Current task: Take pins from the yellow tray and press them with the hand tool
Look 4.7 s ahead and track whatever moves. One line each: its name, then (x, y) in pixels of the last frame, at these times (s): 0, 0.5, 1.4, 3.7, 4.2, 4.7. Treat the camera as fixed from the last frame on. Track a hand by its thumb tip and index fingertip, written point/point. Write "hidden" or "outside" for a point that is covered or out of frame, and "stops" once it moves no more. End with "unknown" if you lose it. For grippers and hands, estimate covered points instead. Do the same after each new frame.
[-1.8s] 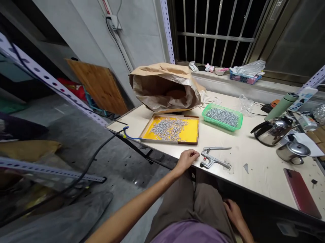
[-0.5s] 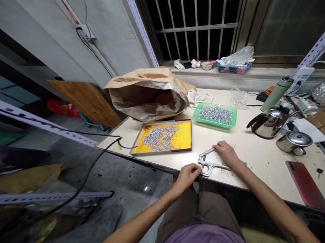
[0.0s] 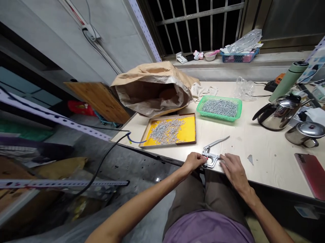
metal hand press pliers: (213, 155) (213, 154) (213, 155) (221, 155) (226, 161) (232, 170)
pale yellow woven sack: (264, 228) (264, 228) (264, 228) (264, 228) (264, 228) outside
left hand: (207, 158)/(205, 162) (206, 160)/(203, 164) (208, 161)/(202, 164) (216, 158)/(221, 146) unknown
right hand: (223, 161)/(219, 154) (222, 161)/(218, 155) (222, 159)/(219, 142) unknown

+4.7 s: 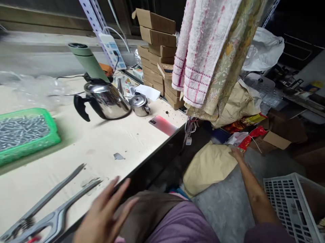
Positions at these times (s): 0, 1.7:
pale yellow woven sack: (208, 167) (215, 175)
left hand: (138, 200)/(138, 178) (211, 203)/(208, 205)
right hand: (225, 150)/(228, 153) (224, 158)/(228, 157)

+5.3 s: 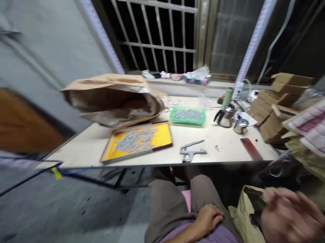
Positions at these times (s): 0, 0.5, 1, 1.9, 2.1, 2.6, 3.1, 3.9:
left hand: (231, 216)/(232, 221) (185, 170)/(189, 171) (175, 156)/(178, 158) (179, 159)/(181, 161) (191, 156)/(190, 148) (196, 150)/(194, 150) (199, 155)/(199, 146) (182, 157)/(180, 159)
right hand: (269, 195)/(275, 181) (198, 150)/(194, 148) (196, 156)/(194, 140) (196, 150)/(194, 143) (197, 154)/(194, 143) (198, 148)/(200, 148) (198, 144)/(196, 140) (195, 150)/(193, 152)

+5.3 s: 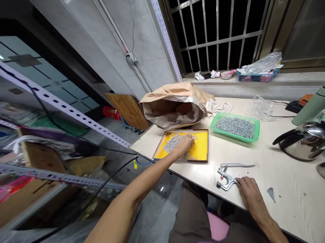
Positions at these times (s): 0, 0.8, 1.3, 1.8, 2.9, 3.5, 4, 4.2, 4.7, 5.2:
metal hand press pliers: (229, 175) (229, 175) (229, 175) (229, 175) (229, 175) (229, 176) (230, 178) (229, 178) (230, 181) (230, 182)
left hand: (190, 142)/(192, 143) (193, 146)/(193, 148) (190, 149)/(188, 153) (195, 138)/(196, 141) (224, 178)/(218, 181) (225, 182)/(217, 183) (222, 186)/(218, 186) (223, 186)/(217, 186) (224, 191)/(218, 191) (226, 190)/(220, 191)
right hand: (240, 183)/(234, 180) (198, 146)/(198, 145) (190, 146)/(188, 149) (201, 145)/(197, 138) (243, 185)/(237, 183) (244, 186)/(238, 183) (249, 178)/(239, 172) (249, 170)/(241, 166) (243, 169)/(243, 170) (241, 192)/(241, 169)

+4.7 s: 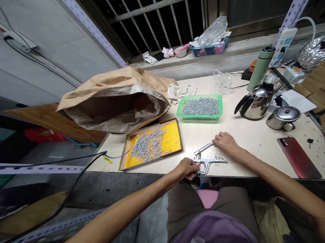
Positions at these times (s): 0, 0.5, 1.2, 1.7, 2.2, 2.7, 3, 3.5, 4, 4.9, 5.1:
metal hand press pliers: (206, 158) (206, 159) (213, 152) (213, 156) (211, 154) (203, 159) (203, 159) (201, 155) (204, 156) (200, 151) (202, 162)
left hand: (202, 168)/(197, 171) (203, 167)/(198, 170) (206, 157)/(205, 149) (212, 159)/(211, 156) (208, 154)/(206, 146) (164, 141)/(166, 143) (166, 139)/(168, 141) (196, 185)/(201, 186) (206, 180)/(213, 177) (196, 188)/(202, 182) (188, 175)/(190, 168)
right hand: (215, 143)/(216, 144) (217, 163)/(213, 144) (215, 152)/(212, 145) (216, 155)/(217, 158) (214, 163)/(210, 149) (213, 167)/(210, 155) (214, 166)/(210, 156) (200, 164)/(195, 165) (213, 146)/(210, 147) (193, 167)/(192, 170) (190, 134)/(190, 136)

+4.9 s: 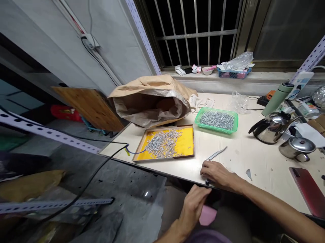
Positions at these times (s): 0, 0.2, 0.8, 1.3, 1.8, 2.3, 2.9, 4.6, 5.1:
metal hand press pliers: (212, 162) (212, 173) (215, 169) (216, 170) (213, 169) (214, 170) (224, 167) (215, 166) (215, 166)
left hand: (206, 197)/(213, 192) (199, 182)/(199, 176) (208, 176)/(205, 173) (211, 178)/(205, 174) (213, 179)/(205, 175) (207, 175)/(205, 174) (221, 174)/(222, 160) (198, 152)/(200, 152) unknown
right hand: (203, 176)/(202, 178) (209, 142)/(208, 144) (226, 166)/(222, 165) (229, 165)/(224, 164) (223, 177)/(217, 152) (223, 173)/(223, 164) (228, 174)/(229, 165) (216, 119)/(213, 118) (285, 239)/(276, 234)

